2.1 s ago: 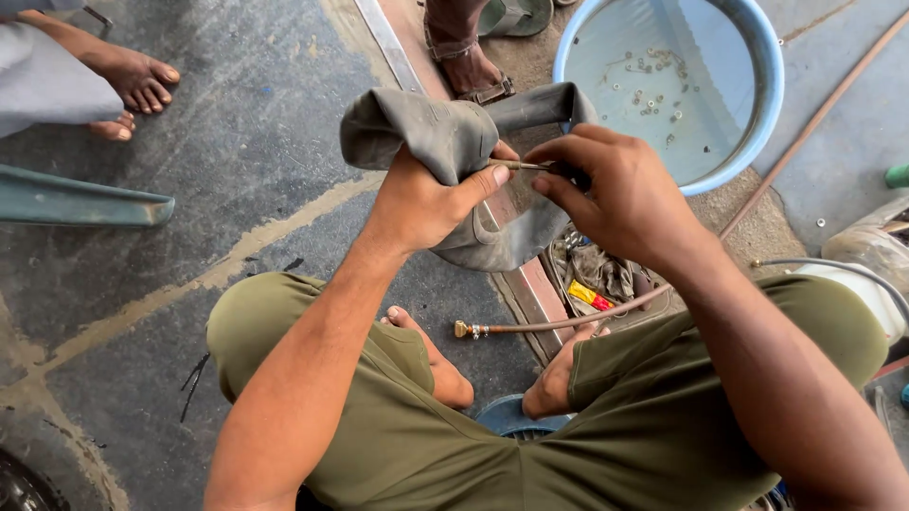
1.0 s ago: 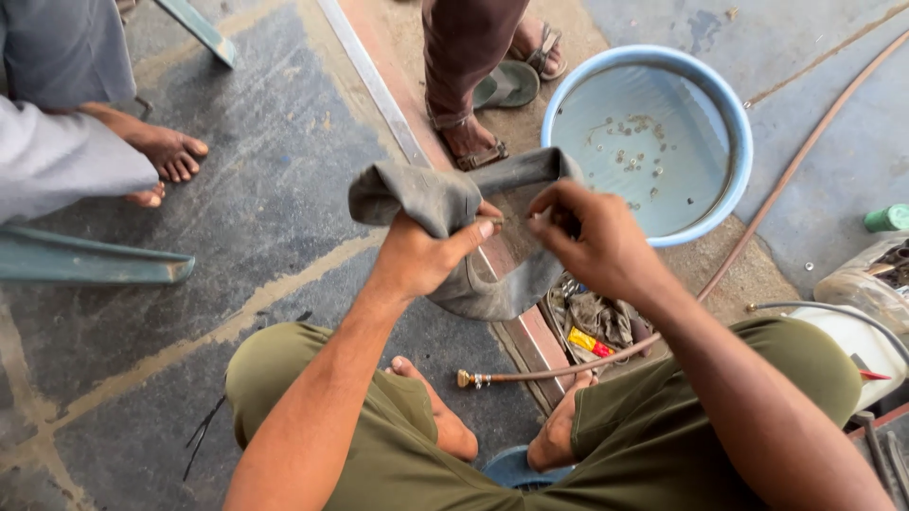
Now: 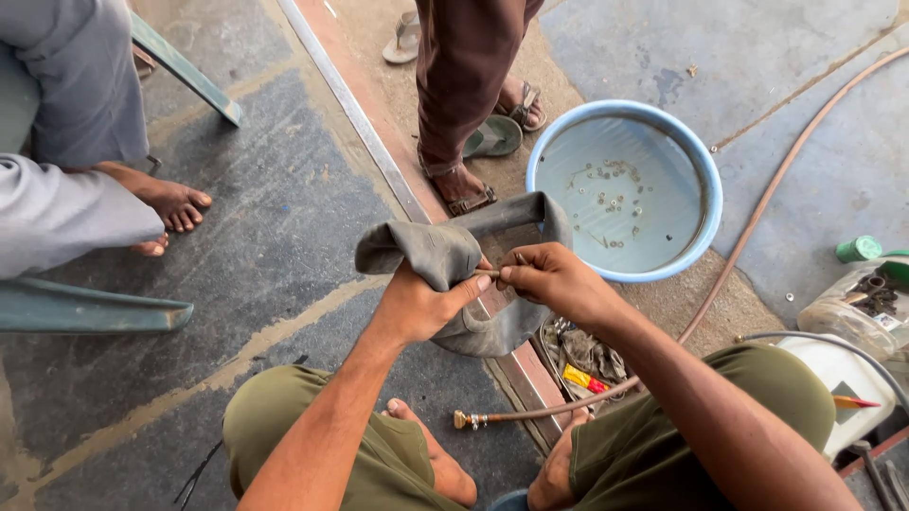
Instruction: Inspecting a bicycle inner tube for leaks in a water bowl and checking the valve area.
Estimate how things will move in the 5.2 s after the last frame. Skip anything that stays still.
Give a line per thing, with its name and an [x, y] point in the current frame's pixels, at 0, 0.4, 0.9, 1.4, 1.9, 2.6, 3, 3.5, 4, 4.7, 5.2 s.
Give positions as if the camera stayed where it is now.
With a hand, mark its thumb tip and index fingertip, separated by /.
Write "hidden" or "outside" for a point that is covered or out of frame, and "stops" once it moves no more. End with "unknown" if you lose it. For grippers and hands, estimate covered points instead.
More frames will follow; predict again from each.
grey rubber inner tube: [445, 253] [444, 255] [442, 255] [445, 254] [446, 253] [446, 253] [425, 248] [431, 249] [432, 251] [438, 255] [440, 253]
thin metal valve tool: [506, 274] [505, 273] [505, 270] [508, 270] [509, 270] [515, 268] [527, 265] [522, 266] [518, 268] [515, 275] [534, 252]
left hand: [485, 281]/[482, 268] [485, 282]/[481, 268] [482, 284]/[479, 270] [484, 283]/[482, 270] [487, 285]/[483, 271] [485, 281]/[483, 270] [471, 265]/[466, 258] [475, 270]/[472, 264] [476, 273]/[473, 266] [483, 278]/[478, 273] [488, 274]/[484, 269]
right hand: [502, 270]/[502, 288] [504, 273]/[504, 273] [503, 274]/[505, 269] [505, 274]/[509, 266] [505, 272]/[510, 265] [506, 278]/[507, 276] [521, 276]/[517, 261] [516, 278]/[511, 260] [518, 277]/[511, 261] [518, 277]/[518, 282] [519, 269]/[522, 249]

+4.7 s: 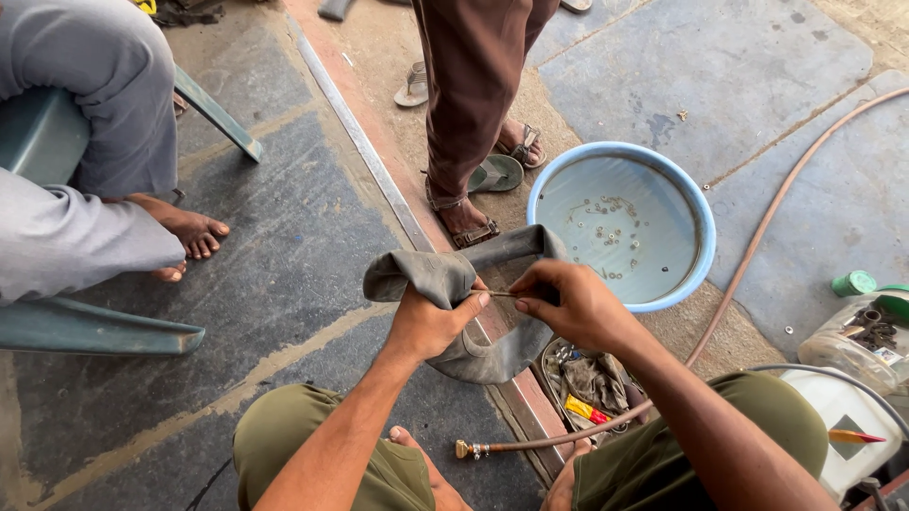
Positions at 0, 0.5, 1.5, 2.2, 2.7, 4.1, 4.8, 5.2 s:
thin metal valve tool: [517, 295] [535, 274] [524, 260] [524, 252] stops
left hand: [487, 298]/[482, 293] [491, 294]/[488, 289] [483, 278]/[481, 274] [482, 276]/[481, 274] [482, 278]/[480, 275] [484, 276]/[483, 274] [484, 275]/[483, 271] [479, 270]/[476, 269]
right hand: [521, 297]/[520, 303] [521, 290]/[524, 271] [552, 252]/[548, 235] [552, 248]/[546, 227] [553, 243]/[552, 229] [553, 244]/[555, 223] [558, 247]/[570, 228] [560, 251]/[570, 234]

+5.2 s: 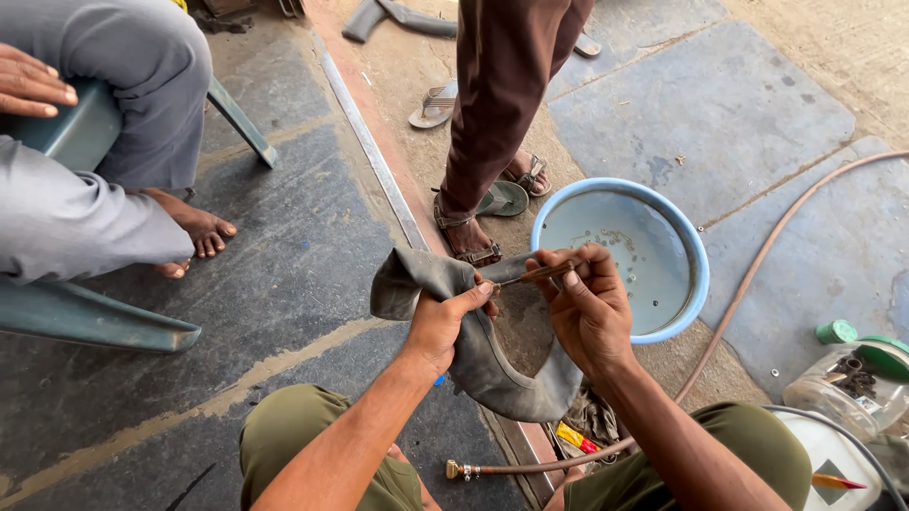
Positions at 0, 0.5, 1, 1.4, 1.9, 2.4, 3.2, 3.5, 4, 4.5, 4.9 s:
grey rubber inner tube: [446, 277] [448, 280] [448, 275] [451, 278] [445, 285] [454, 283] stops
thin metal valve tool: [540, 273] [541, 274] [535, 272] [544, 276] [588, 269] [520, 300] [516, 307] [520, 309] [520, 308] [508, 309] [517, 306]
left hand: [487, 286]/[484, 285] [491, 288]/[487, 286] [490, 288]/[487, 286] [494, 289]/[491, 285] [485, 290]/[482, 289] [493, 300]/[492, 295] [498, 309]/[496, 304] [499, 311]/[496, 306] [501, 313]/[497, 308] [496, 309]/[494, 306] [496, 306]/[494, 300]
right hand: [570, 272]/[581, 257] [550, 278]/[557, 239] [556, 276]/[556, 245] [565, 271]/[572, 238] [619, 253]/[613, 247] [512, 303]/[510, 304] [514, 305]/[506, 315] [515, 316]/[514, 314] [518, 314]/[513, 305] [511, 323]/[519, 312] [522, 302]/[521, 307]

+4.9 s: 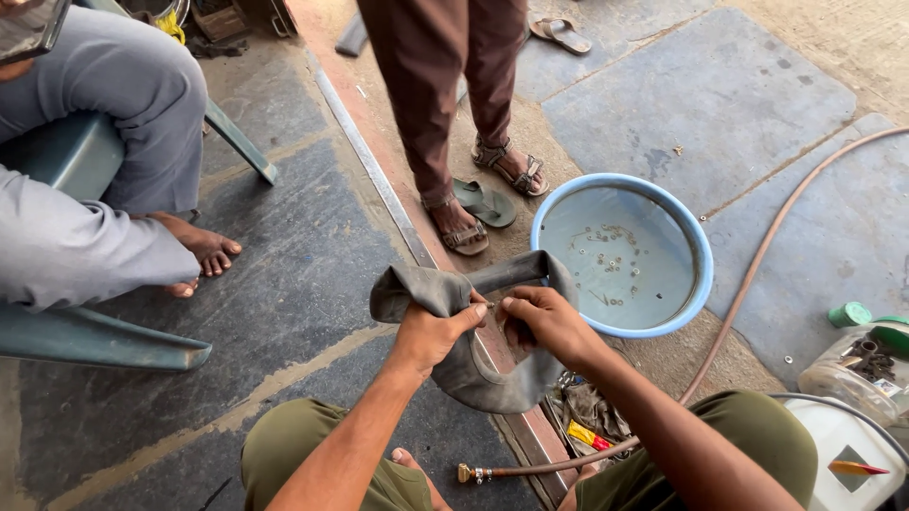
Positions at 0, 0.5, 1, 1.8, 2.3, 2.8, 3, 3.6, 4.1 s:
grey rubber inner tube: [443, 291] [453, 299] [439, 292] [448, 292] [444, 291] [446, 290] [447, 295] [446, 290] [435, 275]
thin metal valve tool: [504, 307] [510, 318] [504, 302] [508, 306] [510, 315] [512, 313] [512, 312] [509, 305] [541, 287]
left hand: [482, 308]/[480, 302] [492, 321]/[486, 308] [480, 308]/[479, 301] [486, 314]/[483, 306] [482, 309]/[481, 304] [483, 312]/[482, 305] [484, 313]/[483, 308] [485, 310]/[483, 300] [474, 293]/[474, 284]
right hand: [509, 302]/[509, 307] [504, 312]/[509, 327] [498, 317]/[504, 306] [501, 315]/[501, 313] [499, 317]/[501, 304] [502, 318]/[497, 304] [505, 313]/[506, 304] [500, 310]/[508, 304] [524, 278]/[525, 266]

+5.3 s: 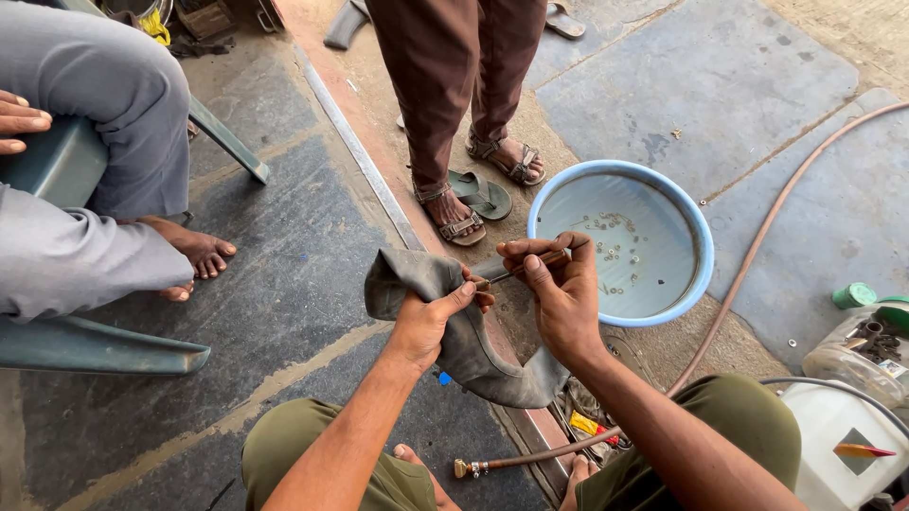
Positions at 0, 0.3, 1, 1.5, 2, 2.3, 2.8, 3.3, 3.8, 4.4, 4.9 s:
grey rubber inner tube: [435, 277] [438, 281] [440, 281] [438, 280] [439, 283] [446, 284] [448, 286] [449, 285] [447, 286] [449, 285] [454, 290]
thin metal valve tool: [528, 265] [530, 273] [539, 272] [537, 274] [515, 297] [519, 298] [514, 300] [516, 301] [524, 302] [519, 303] [514, 307]
left hand: [470, 284]/[470, 275] [478, 297]/[476, 278] [482, 303]/[486, 284] [481, 300]/[481, 281] [485, 298]/[483, 292] [489, 301]/[487, 297] [492, 303]/[488, 298] stops
right hand: [532, 257]/[551, 245] [533, 265]/[550, 254] [547, 265]/[564, 255] [546, 265]/[558, 260] [519, 299]/[517, 285] [520, 301]/[521, 292] [520, 298]/[523, 298] stops

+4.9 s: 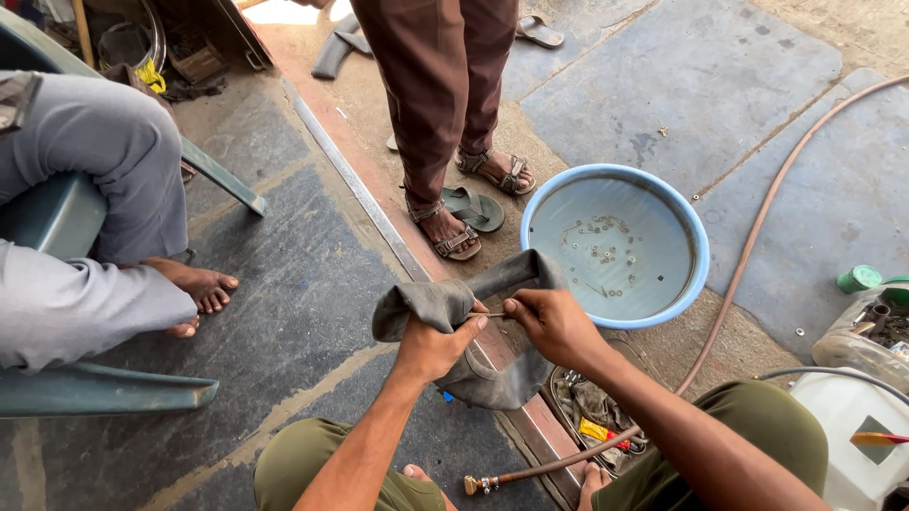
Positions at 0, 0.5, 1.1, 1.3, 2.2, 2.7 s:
grey rubber inner tube: [445, 304] [447, 305] [438, 297] [442, 298] [430, 296] [417, 291]
thin metal valve tool: [506, 315] [511, 318] [512, 310] [503, 313] [501, 303] [480, 431]
left hand: [484, 318]/[481, 310] [485, 318]/[481, 312] [478, 314]/[473, 309] [481, 315]/[477, 309] [467, 314]/[461, 295] [445, 302]/[443, 279]
right hand: [504, 309]/[510, 309] [508, 304]/[513, 311] [502, 309]/[503, 308] [503, 311]/[512, 308] [509, 322]/[511, 315] [492, 440]/[493, 432]

